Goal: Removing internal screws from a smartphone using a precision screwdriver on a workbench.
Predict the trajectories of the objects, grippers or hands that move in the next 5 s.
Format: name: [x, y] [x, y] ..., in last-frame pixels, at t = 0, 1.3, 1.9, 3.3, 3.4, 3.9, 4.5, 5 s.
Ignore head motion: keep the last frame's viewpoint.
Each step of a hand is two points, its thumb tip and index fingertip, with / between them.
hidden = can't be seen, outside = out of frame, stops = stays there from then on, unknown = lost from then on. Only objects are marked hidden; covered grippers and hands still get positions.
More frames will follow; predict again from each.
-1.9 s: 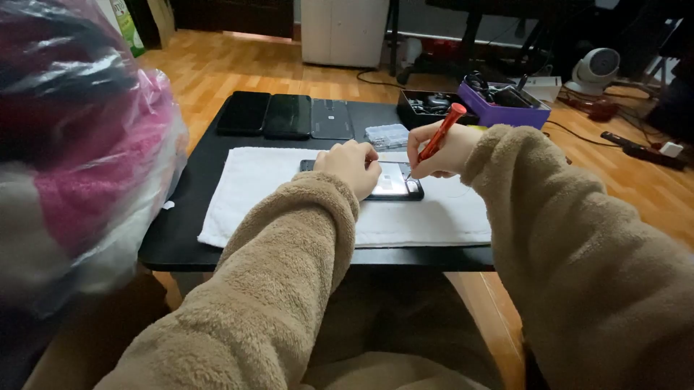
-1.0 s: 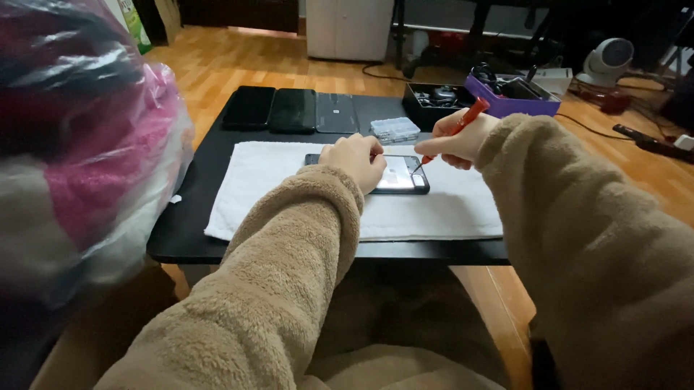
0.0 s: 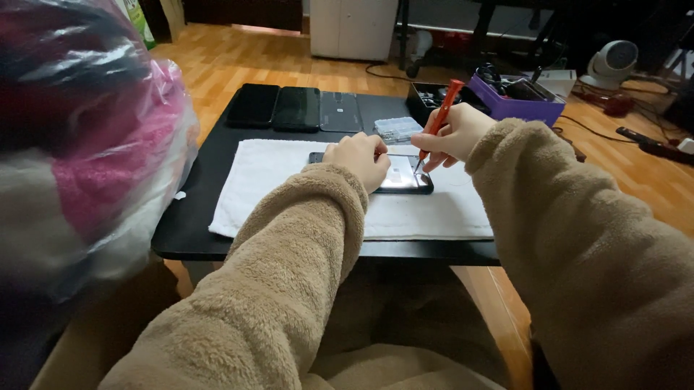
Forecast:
right hand: [414, 141]/[419, 144] [412, 149]/[416, 150] [417, 146]/[420, 149] [422, 158]/[423, 157] [426, 160]/[424, 155] [409, 147]/[414, 161] [416, 149]/[427, 153] [419, 162]/[416, 157]

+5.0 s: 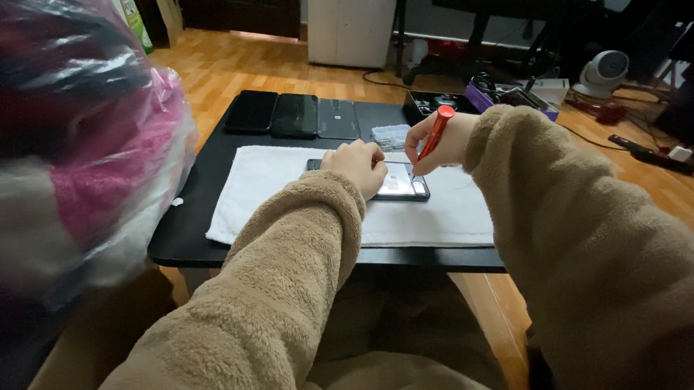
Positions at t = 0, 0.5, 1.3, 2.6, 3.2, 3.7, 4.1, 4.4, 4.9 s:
red precision screwdriver: [433, 138] [432, 133] [441, 133] [446, 136] [442, 133] [441, 132] [448, 131] stops
right hand: [416, 169]/[412, 164] [413, 171]/[410, 172] [410, 157]/[409, 155] [413, 159]/[420, 170] [434, 167]/[419, 166] [414, 140]/[416, 166] [419, 154]/[426, 155] [427, 164]/[421, 158] [414, 146]/[420, 161]

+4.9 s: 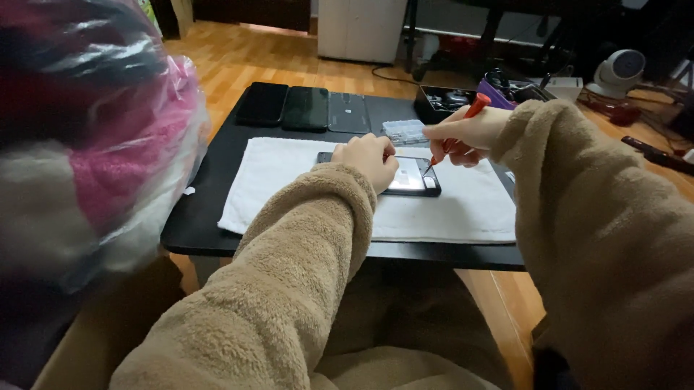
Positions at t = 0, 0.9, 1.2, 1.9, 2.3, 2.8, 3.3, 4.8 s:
right hand: [425, 140]/[431, 155] [436, 157]/[435, 155] [449, 160]/[436, 160] [439, 153]/[438, 153] [444, 160]/[432, 159] [424, 124]/[430, 156] [435, 154]/[438, 153] [434, 154]/[436, 152]

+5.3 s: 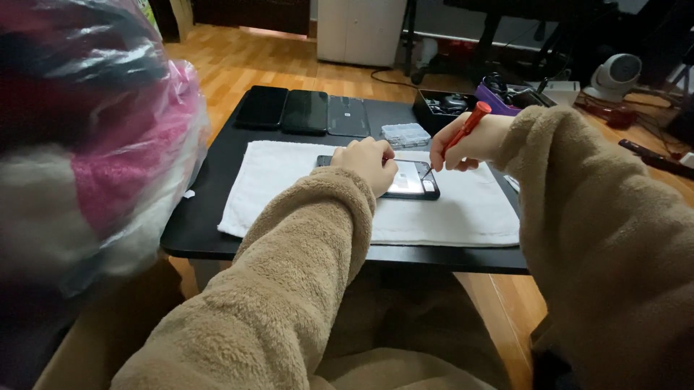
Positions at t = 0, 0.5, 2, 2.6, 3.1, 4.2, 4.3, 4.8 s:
red precision screwdriver: [459, 133] [459, 131] [480, 136] [478, 158] stops
left hand: [393, 160]/[393, 160] [393, 160]/[393, 160] [418, 179]/[415, 184] [407, 147]/[397, 144] [393, 143]/[394, 134] [379, 133]/[391, 135] [380, 132]/[392, 133] [382, 134]/[398, 134]
right hand: [446, 169]/[429, 173] [428, 148]/[420, 163] [447, 136]/[442, 139] [455, 143]/[445, 154] [458, 143]/[447, 156] [456, 142]/[445, 153] [456, 143]/[443, 154] [463, 134]/[447, 152]

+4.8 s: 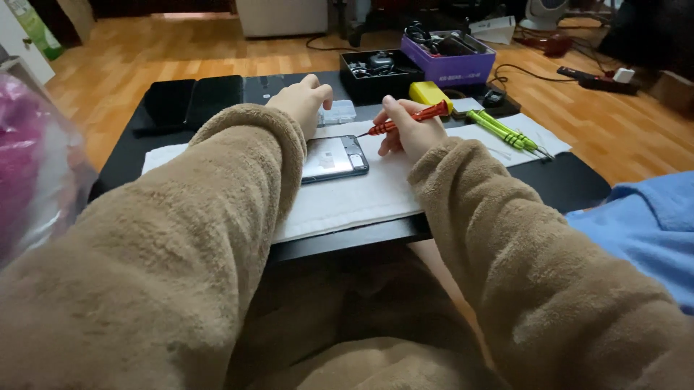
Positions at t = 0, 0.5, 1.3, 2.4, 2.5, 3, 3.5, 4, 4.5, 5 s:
red precision screwdriver: [409, 119] [409, 115] [393, 99] [373, 92] stops
left hand: [308, 113]/[324, 110] [300, 119]/[314, 108] [333, 135]/[332, 138] [330, 137]/[333, 138] stops
right hand: [383, 99]/[372, 121] [380, 93]/[375, 119] [371, 103]/[370, 125] [349, 104]/[360, 124] [340, 105]/[355, 126] [348, 108]/[357, 113] [348, 109]/[359, 118] [347, 104]/[355, 112] [348, 106]/[370, 107] [351, 107]/[372, 111]

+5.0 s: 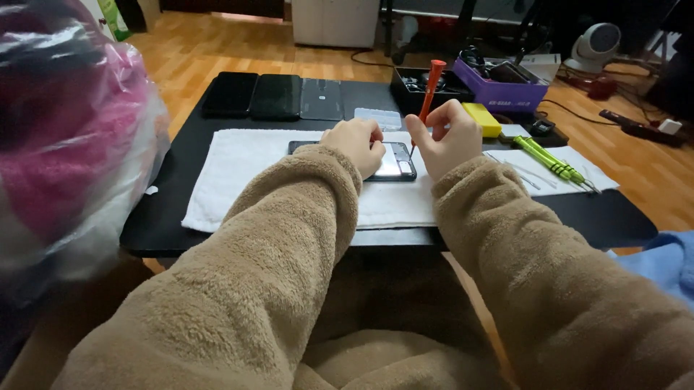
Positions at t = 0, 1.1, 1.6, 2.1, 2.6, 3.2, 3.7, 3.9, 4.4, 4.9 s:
left hand: [378, 143]/[382, 145] [377, 144]/[380, 147] [377, 144]/[381, 146] [376, 142]/[381, 146] [377, 143]/[381, 145] [399, 151]/[402, 147] [421, 163]/[417, 159] [416, 162]/[413, 159] stops
right hand: [407, 117]/[426, 124] [408, 118]/[422, 126] [412, 119]/[413, 126] [410, 119]/[410, 119] [411, 122]/[414, 112] [412, 120]/[414, 115] [407, 122]/[410, 127] [402, 119]/[417, 127] [404, 121]/[422, 129] [406, 124]/[421, 131]

